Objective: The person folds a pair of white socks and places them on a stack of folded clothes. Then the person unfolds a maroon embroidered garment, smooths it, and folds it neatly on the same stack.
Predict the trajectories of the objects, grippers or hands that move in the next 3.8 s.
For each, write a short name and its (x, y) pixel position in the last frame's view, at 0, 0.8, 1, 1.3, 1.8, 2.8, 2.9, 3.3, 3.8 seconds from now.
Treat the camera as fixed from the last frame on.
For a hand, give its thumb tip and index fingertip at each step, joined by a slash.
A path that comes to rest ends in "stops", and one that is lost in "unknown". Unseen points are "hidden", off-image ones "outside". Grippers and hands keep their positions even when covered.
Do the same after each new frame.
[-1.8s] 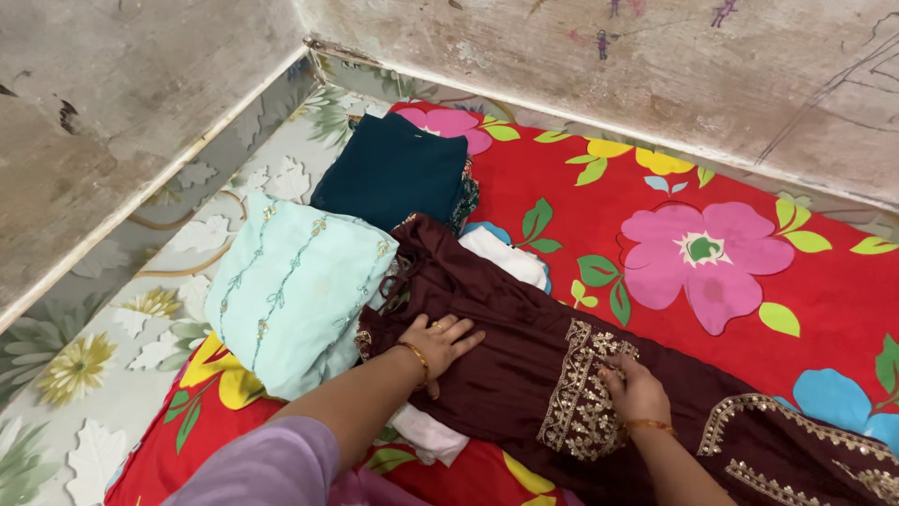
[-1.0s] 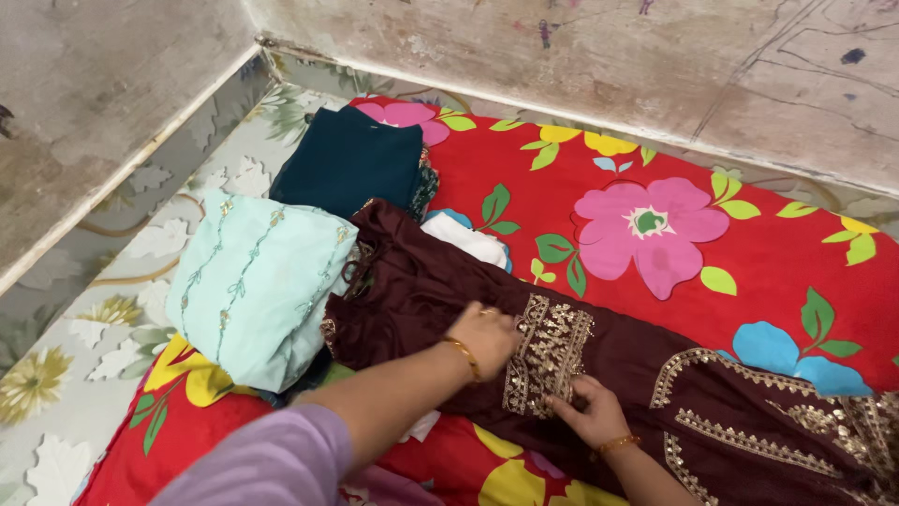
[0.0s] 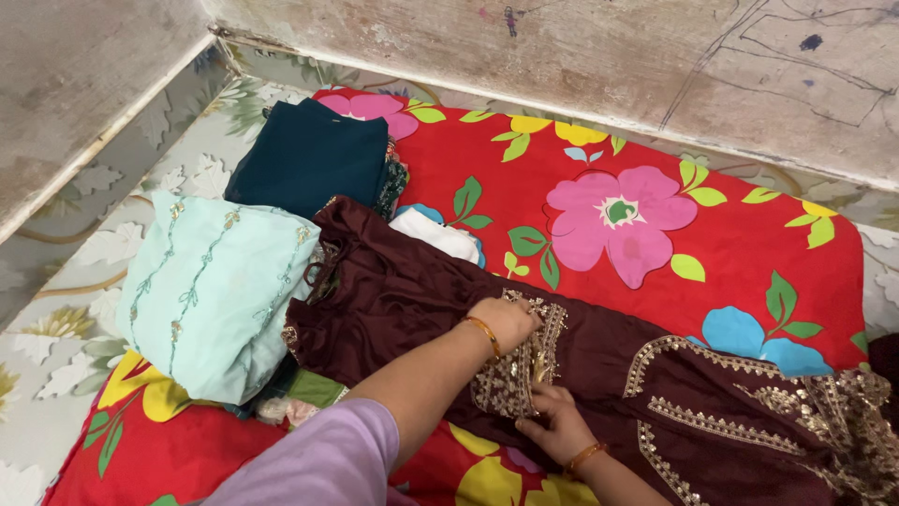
maroon embroidered garment: (562, 358) (550, 352) (554, 352) (548, 348) (558, 352) (539, 362) (542, 361) (538, 360) (498, 350)
left hand: (521, 328)/(529, 325) (491, 385)/(502, 373) (461, 382)/(475, 343) (439, 397)/(459, 307) (470, 395)/(477, 310) (530, 452)/(515, 375) (530, 454)/(516, 375) (531, 460)/(513, 381) (532, 462)/(514, 384)
right hand: (520, 424)/(522, 406) (510, 386)/(517, 352) (488, 390)/(484, 342) (499, 415)/(535, 349) (509, 412)/(548, 352) (847, 488)/outside (845, 471)/outside (841, 460)/(846, 493) (667, 427)/(686, 419)

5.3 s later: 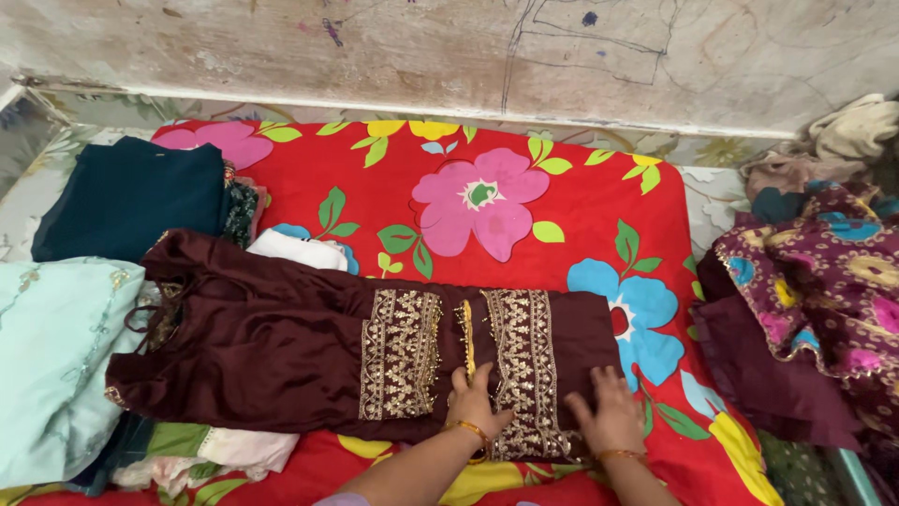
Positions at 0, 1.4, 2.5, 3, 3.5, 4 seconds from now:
maroon embroidered garment: (372, 354) (349, 349) (399, 368) (422, 370) (423, 370) (410, 371)
left hand: (511, 418)/(486, 359) (452, 392)/(460, 329) (469, 398)/(456, 334) (494, 413)/(483, 346) (493, 419)/(485, 350) (438, 398)/(428, 339)
right hand: (569, 398)/(599, 367) (501, 341)/(498, 318) (546, 356)/(556, 360) (509, 389)/(530, 332) (503, 427)/(519, 352) (482, 390)/(496, 337)

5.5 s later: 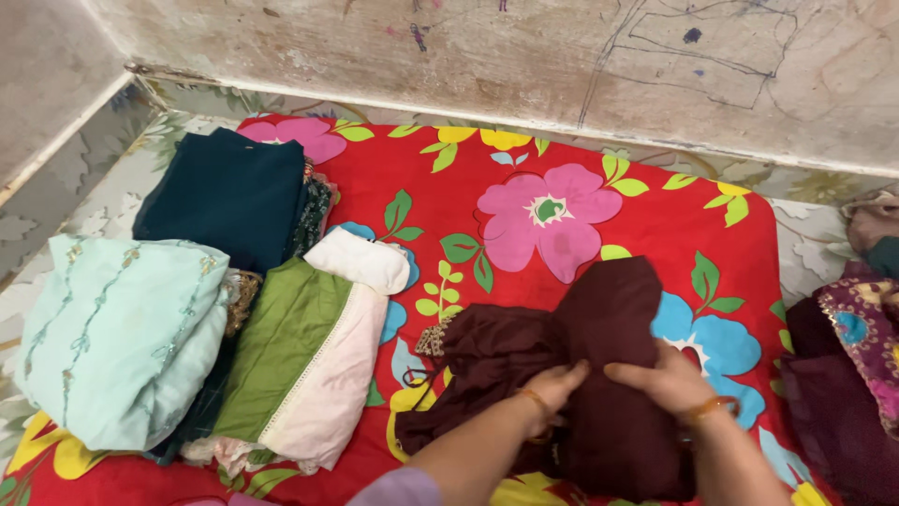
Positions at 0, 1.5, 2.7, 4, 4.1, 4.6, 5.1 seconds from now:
maroon embroidered garment: (555, 387) (485, 365) (522, 289) (496, 397) stops
left hand: (588, 361)/(580, 366) (506, 423)/(480, 344) (391, 286)/(447, 273) (502, 461)/(492, 372) (499, 468)/(488, 382) (460, 382)/(410, 365) (462, 403)/(459, 382)
right hand: (607, 367)/(633, 343) (490, 367)/(500, 326) (506, 364)/(518, 330) (500, 465)/(509, 379) (506, 481)/(509, 398) (543, 398)/(565, 377) (545, 402)/(539, 380)

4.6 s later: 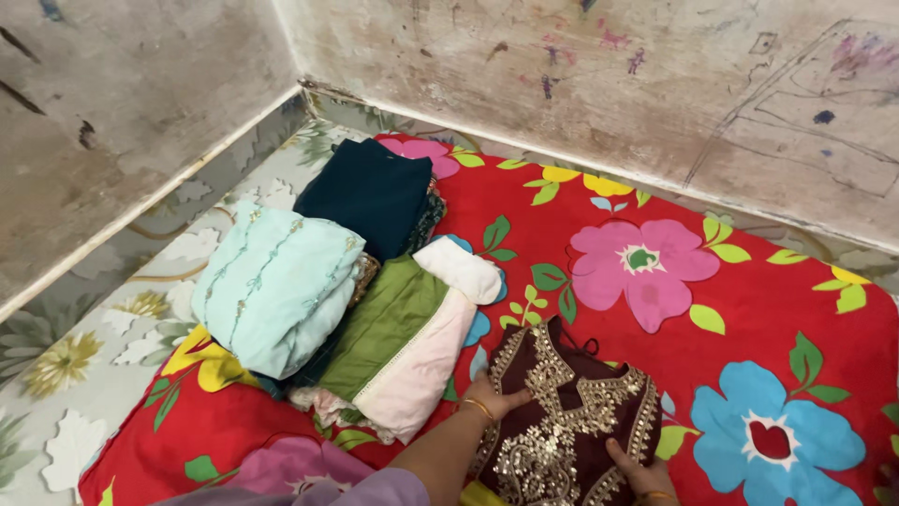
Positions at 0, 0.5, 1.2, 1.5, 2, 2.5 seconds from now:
maroon embroidered garment: (565, 422) (566, 426) (411, 234) (320, 226) (309, 274) (317, 282)
left hand: (531, 397)/(482, 373) (529, 417)/(528, 399) (362, 207)/(360, 205) (262, 184)/(274, 183) (265, 250)/(239, 244) (273, 255)/(247, 234)
right hand: (607, 437)/(631, 424) (608, 441)/(604, 418) (467, 237)/(454, 236) (384, 223)/(374, 226) (345, 274)/(365, 261) (329, 300)/(366, 274)

